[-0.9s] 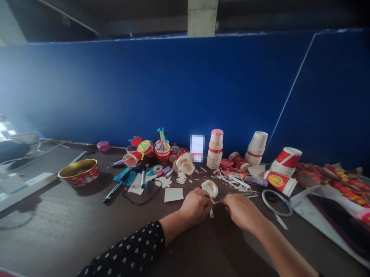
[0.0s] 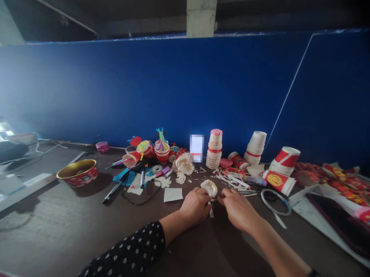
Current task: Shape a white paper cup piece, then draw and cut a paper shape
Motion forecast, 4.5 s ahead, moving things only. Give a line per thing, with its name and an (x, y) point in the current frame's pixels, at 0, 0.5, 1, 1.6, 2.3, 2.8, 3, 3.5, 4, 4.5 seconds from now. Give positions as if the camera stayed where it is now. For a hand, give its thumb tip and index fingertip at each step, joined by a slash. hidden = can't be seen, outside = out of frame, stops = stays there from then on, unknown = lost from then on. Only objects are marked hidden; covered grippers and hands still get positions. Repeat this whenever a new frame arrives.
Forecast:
thin wooden stick: (246, 195) (246, 194) (245, 194) (245, 194) (246, 194) (253, 193) (253, 194) (246, 195) (244, 195) (223, 198)
left hand: (211, 206)/(211, 205) (207, 198)/(211, 200) (210, 200)/(212, 200) (211, 198)/(210, 202) stops
right hand: (223, 199)/(220, 205) (224, 199)/(217, 202) (228, 203)/(215, 199) (225, 204)/(215, 199) (218, 196)/(215, 198) (227, 196)/(224, 200) (224, 193)/(220, 195) (214, 195)/(212, 199) (213, 194)/(210, 199) (227, 193)/(223, 192)

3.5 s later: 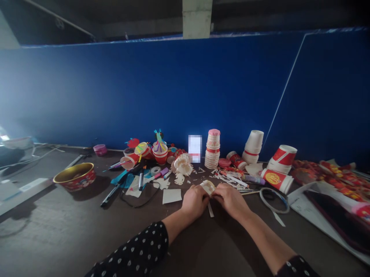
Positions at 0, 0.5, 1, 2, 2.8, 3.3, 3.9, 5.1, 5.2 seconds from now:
thin wooden stick: (245, 194) (243, 194) (222, 198) (221, 199) (253, 200) (251, 201) (251, 205) (254, 211) (253, 210)
left hand: (207, 198)/(209, 200) (207, 197)/(209, 198) (210, 197)/(209, 199) (212, 209)/(207, 213) (211, 209)/(209, 207) (210, 209)/(210, 209) (209, 208)/(209, 209) stops
right hand: (214, 195)/(211, 199) (212, 194)/(209, 199) (226, 193)/(222, 192) (224, 198)/(224, 200) (219, 204)/(219, 207) (217, 206)/(217, 208) (217, 206)/(213, 209) stops

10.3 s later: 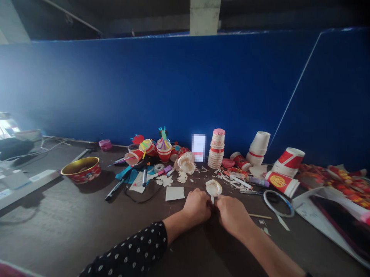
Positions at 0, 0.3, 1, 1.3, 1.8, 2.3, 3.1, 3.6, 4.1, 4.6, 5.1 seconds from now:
thin wooden stick: (256, 215) (256, 215) (254, 212) (254, 212) (256, 212) (257, 213) (256, 212) (255, 211) (254, 209) stops
left hand: (207, 208)/(211, 210) (206, 206)/(210, 208) (208, 206)/(212, 205) (211, 206)/(213, 207) (212, 207)/(212, 207) (211, 206)/(212, 208) (210, 205)/(212, 207) (210, 204)/(211, 205) (210, 203)/(212, 205) (210, 201)/(211, 204) (207, 199)/(211, 200)
right hand: (221, 207)/(217, 210) (221, 206)/(218, 212) (223, 209)/(215, 210) (224, 209)/(216, 210) (227, 209)/(220, 213) (228, 212)/(222, 215) (227, 212)/(220, 215) (226, 211)/(219, 214) (226, 210)/(217, 210) (227, 211)/(219, 213) (224, 208)/(216, 210)

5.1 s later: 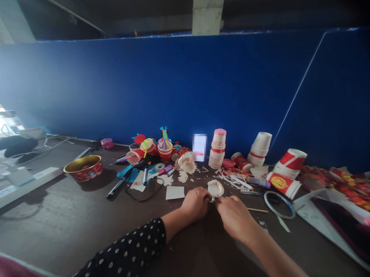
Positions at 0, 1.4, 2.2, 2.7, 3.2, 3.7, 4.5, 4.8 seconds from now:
thin wooden stick: (254, 209) (253, 207) (252, 201) (252, 201) (251, 200) (251, 201) (248, 200) (251, 199)
left hand: (207, 199)/(211, 200) (209, 200)/(211, 200) (210, 204)/(211, 206) (212, 207)/(211, 205) (210, 203)/(211, 204) (212, 202)/(212, 204) stops

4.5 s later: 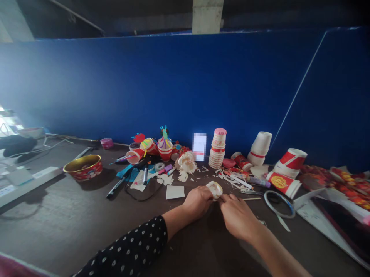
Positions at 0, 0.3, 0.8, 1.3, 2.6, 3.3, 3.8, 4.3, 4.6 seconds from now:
thin wooden stick: (249, 199) (251, 198) (251, 198) (253, 198) (260, 202) stops
right hand: (228, 210)/(219, 205) (226, 203)/(220, 204) (226, 203)/(220, 204) (225, 197)/(222, 201) (218, 195)/(213, 199) (219, 196)/(214, 202) (220, 195)/(216, 198) (218, 196)/(214, 201) (218, 196)/(214, 201)

